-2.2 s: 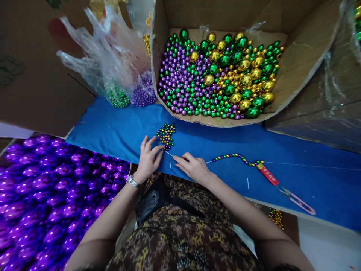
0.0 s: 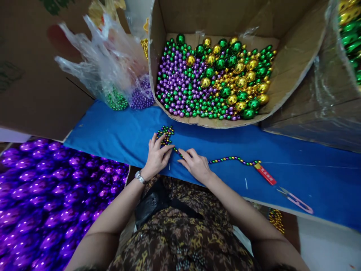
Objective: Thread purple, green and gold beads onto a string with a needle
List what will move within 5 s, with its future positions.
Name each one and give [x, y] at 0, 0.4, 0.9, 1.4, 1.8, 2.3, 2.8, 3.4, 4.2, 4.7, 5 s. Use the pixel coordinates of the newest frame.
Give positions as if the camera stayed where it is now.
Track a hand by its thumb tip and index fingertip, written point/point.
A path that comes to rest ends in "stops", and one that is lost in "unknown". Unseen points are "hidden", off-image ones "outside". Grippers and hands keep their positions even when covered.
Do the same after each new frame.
long thin needle: [176, 151] [176, 151] [174, 146] [173, 144] [178, 150] [197, 136] hidden hidden hidden [294, 38] [252, 100]
string of small multicolored beads: [231, 158] [232, 158] [236, 160] [255, 162] [241, 158] [259, 162] [287, 172] [281, 163] [249, 150] stops
left hand: [170, 150]/[174, 146] [171, 146]/[171, 147] [169, 143]/[169, 145] [157, 139]/[157, 141] [173, 145]/[172, 149] [215, 169]/[213, 160] [321, 136]/[301, 139] [231, 153]/[227, 156] [199, 166]/[201, 161] [193, 152]/[196, 149] [195, 144]/[197, 142]
right hand: [180, 160]/[179, 149] [180, 162]/[180, 148] [177, 152]/[177, 145] [213, 150]/[212, 141] [192, 161]/[188, 156] [207, 151]/[200, 146] unknown

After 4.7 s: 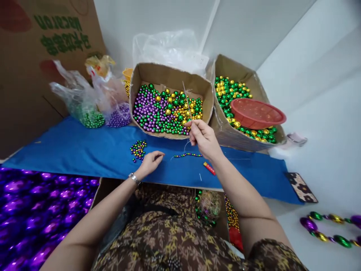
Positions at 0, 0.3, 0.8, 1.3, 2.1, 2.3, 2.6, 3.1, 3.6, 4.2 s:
long thin needle: [187, 102] [186, 118] [190, 143] [194, 143] [197, 145] [201, 145] [202, 143] [194, 145] [185, 144] [180, 141]
large green bead: hidden hidden hidden hidden hidden hidden [199, 126] [171, 122] [168, 125] [164, 130]
left hand: [164, 157]/[165, 156] [165, 150]/[166, 149] [166, 127]/[167, 127] [174, 130]/[173, 130] [190, 122]/[190, 119] [196, 130]/[198, 128] [197, 130]/[198, 131] [173, 121]/[173, 119] [164, 118]/[164, 122] [170, 122]/[170, 125]
right hand: [191, 124]/[185, 127] [189, 133]/[183, 133] [196, 153]/[190, 152] [198, 154]/[192, 154] [202, 157]/[196, 156] [204, 157]/[198, 154] [205, 155]/[199, 153] [199, 157]/[194, 155] [192, 154]/[186, 152] [188, 150]/[183, 146]

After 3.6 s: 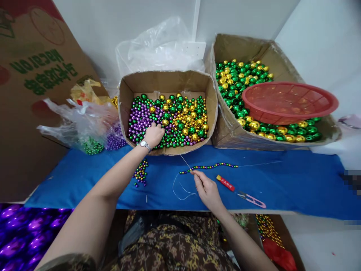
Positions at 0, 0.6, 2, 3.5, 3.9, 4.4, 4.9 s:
long thin needle: [186, 163] [179, 161] [174, 164] [177, 173] [176, 174] [176, 168] [175, 162]
small purple bead: hidden [163, 144] [185, 171] [182, 176] [179, 177] [208, 164] [185, 172]
large green bead: [164, 143] [158, 153] [158, 156] [167, 165] [167, 167] [208, 154] [180, 167]
left hand: [161, 132]/[162, 136] [163, 142]/[165, 144] [159, 147]/[162, 150] [171, 167]/[169, 159] [173, 170]/[171, 160] [141, 156]/[142, 153] [153, 150]/[153, 151]
right hand: [196, 176]/[190, 172] [190, 173]/[184, 167] [191, 177]/[185, 172] [186, 181]/[181, 179] [183, 181]/[178, 180] [204, 167]/[201, 170] [187, 176]/[184, 176]

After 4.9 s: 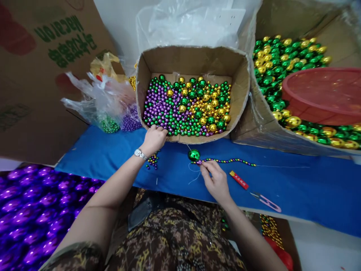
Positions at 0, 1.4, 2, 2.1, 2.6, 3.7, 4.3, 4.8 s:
long thin needle: [190, 150] [198, 148] [196, 144] [193, 143] [190, 146] [197, 159] [179, 163] [176, 158]
large green bead: [194, 156] [198, 154] [198, 153] [196, 152] [194, 154] [193, 154] [191, 170] [189, 174]
small gold bead: hidden hidden [186, 127] [183, 130] [179, 136] [189, 147] [186, 165] [185, 179]
left hand: [166, 135]/[166, 136] [191, 117]/[192, 116] [188, 124]/[189, 122] [185, 128]/[186, 126] [180, 132]/[182, 131] [189, 144]/[189, 142] [174, 159]/[177, 158] [100, 190]/[95, 187]
right hand: [201, 166]/[198, 166] [208, 164]/[203, 163] [208, 164]/[203, 163] [207, 165]/[202, 163] [204, 166]/[199, 164] [202, 166]/[198, 163] [184, 168]/[180, 162] [181, 172]/[181, 165]

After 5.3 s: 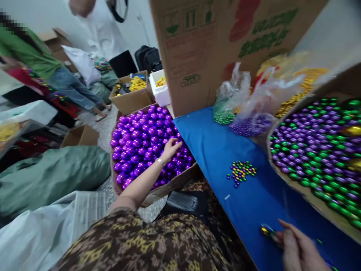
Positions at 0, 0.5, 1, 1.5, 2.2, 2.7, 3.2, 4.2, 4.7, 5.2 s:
long thin needle: [286, 206] [265, 202] [276, 213] [284, 227] [313, 209] [325, 214] [324, 212] outside hidden hidden
large green bead: [275, 236] [275, 236] [275, 236] [275, 236] [275, 236] [275, 236] [275, 236] [275, 236] [293, 227] [314, 218]
extra-large purple bead: [175, 143] [256, 166] [299, 197] [320, 223] outside outside outside outside outside outside
small green bead: hidden hidden hidden hidden hidden [333, 183] [350, 201] hidden hidden hidden
left hand: [182, 142]/[181, 140] [247, 155]/[248, 155] [278, 195]/[276, 175] [289, 222]/[289, 199] [300, 172]/[297, 171] [329, 187]/[337, 187] [347, 196]/[341, 191] outside outside [303, 242]/[317, 241]
right hand: [280, 229]/[278, 217] [282, 237]/[272, 221] [287, 241]/[278, 225] [291, 238]/[278, 224] [331, 265]/[312, 250] outside/[323, 255] [341, 269]/[324, 252] [345, 240]/[336, 222] unknown

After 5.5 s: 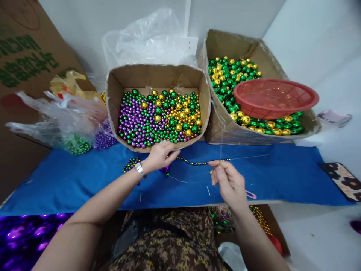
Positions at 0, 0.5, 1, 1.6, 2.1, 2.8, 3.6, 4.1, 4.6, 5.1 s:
long thin needle: [221, 145] [193, 147] [193, 152] [183, 158] [179, 162] [177, 166] [177, 167] stops
large gold bead: hidden hidden [179, 128] [165, 139] [168, 152] [165, 157] [165, 158] [166, 160] [164, 160] [163, 161]
left hand: [178, 153]/[180, 148] [172, 126]/[174, 120] [177, 132]/[179, 123] [163, 137]/[166, 133] [168, 151]/[167, 143] [167, 158]/[165, 150] [166, 160]/[164, 151] stops
right hand: [218, 166]/[210, 164] [200, 165]/[194, 162] [199, 164]/[193, 161] [193, 171]/[188, 167] [188, 174]/[183, 169] [186, 176]/[180, 173] stops

